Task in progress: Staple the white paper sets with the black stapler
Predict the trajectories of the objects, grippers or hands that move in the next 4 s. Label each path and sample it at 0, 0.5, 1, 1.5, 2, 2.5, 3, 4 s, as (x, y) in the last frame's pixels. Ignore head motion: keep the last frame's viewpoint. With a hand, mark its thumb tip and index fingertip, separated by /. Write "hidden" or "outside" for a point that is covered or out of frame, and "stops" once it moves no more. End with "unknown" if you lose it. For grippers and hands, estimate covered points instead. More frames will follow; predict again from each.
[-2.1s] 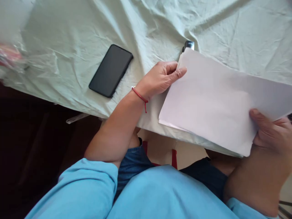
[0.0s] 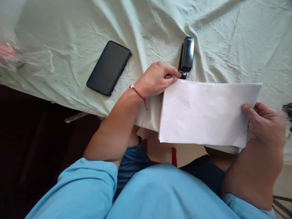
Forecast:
stack of white paper sheets: (208, 114) (210, 113) (211, 113) (211, 112) (210, 111) (216, 111) stops
left hand: (176, 80)/(182, 78) (173, 81)/(179, 85) (172, 80)/(171, 84) (170, 82)/(170, 88) (174, 76)/(173, 78) (174, 73)/(175, 69) (184, 62)/(190, 56) (183, 71)/(192, 66)
right hand: (245, 106)/(241, 103) (249, 104)/(247, 102) (252, 104)/(251, 102) (252, 104)/(251, 102) (243, 108)/(240, 104) (250, 108)/(246, 106) (252, 109)/(249, 105) (253, 107)/(249, 105)

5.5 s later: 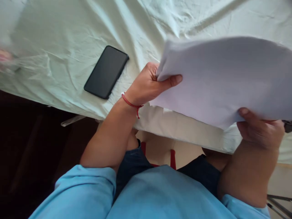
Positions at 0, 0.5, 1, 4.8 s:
stack of white paper sheets: (221, 80) (220, 69) (227, 53) (230, 75)
left hand: (183, 79)/(173, 85) (181, 84)/(177, 74) (184, 65)/(174, 79) (181, 74)/(175, 77)
right hand: (245, 109)/(253, 103) (237, 108)/(243, 103) (241, 105)/(248, 98) unknown

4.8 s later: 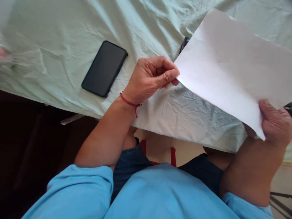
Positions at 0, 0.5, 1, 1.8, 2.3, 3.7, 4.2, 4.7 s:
stack of white paper sheets: (235, 70) (213, 95) (210, 94) (215, 81) (216, 73) (223, 69) (220, 69) (218, 68)
left hand: (182, 70)/(176, 73) (178, 70)/(168, 75) (175, 73)/(165, 74) (175, 67)/(165, 80) unknown

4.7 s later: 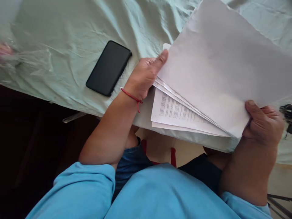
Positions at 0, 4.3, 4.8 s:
stack of white paper sheets: (221, 70) (228, 85) (229, 54)
left hand: (171, 46)/(165, 73) (187, 65)/(184, 67) (190, 70)/(187, 66)
right hand: (249, 102)/(248, 100) (269, 110)/(286, 98) (268, 103)/(272, 94)

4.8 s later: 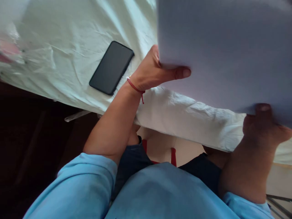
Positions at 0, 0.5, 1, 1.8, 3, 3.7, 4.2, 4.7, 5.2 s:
stack of white paper sheets: (228, 54) (230, 64) (216, 94) (212, 109) (226, 63) (230, 57) (233, 67) (216, 100) (213, 110)
left hand: (190, 69)/(188, 65) (190, 53)/(170, 73) (179, 60)/(178, 58) (175, 77)/(176, 81) (200, 73)/(187, 70) (190, 78)/(183, 76) unknown
right hand: (267, 102)/(271, 93) (249, 104)/(263, 94) (234, 113)/(238, 108) (243, 110)/(241, 111) (267, 110)/(289, 102) (277, 103)/(268, 102) (263, 104)/(273, 96) (239, 111)/(243, 111) (237, 113)/(235, 114)

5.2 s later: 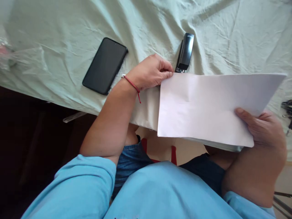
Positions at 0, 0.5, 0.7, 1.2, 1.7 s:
left hand: (173, 76)/(172, 79) (168, 72)/(169, 71) (172, 69)/(171, 67) (190, 38)/(173, 57) (182, 64)/(171, 74)
right hand: (238, 110)/(236, 111) (245, 105)/(241, 103) (248, 105)/(244, 103) (248, 107)/(244, 106) (248, 107)/(244, 106)

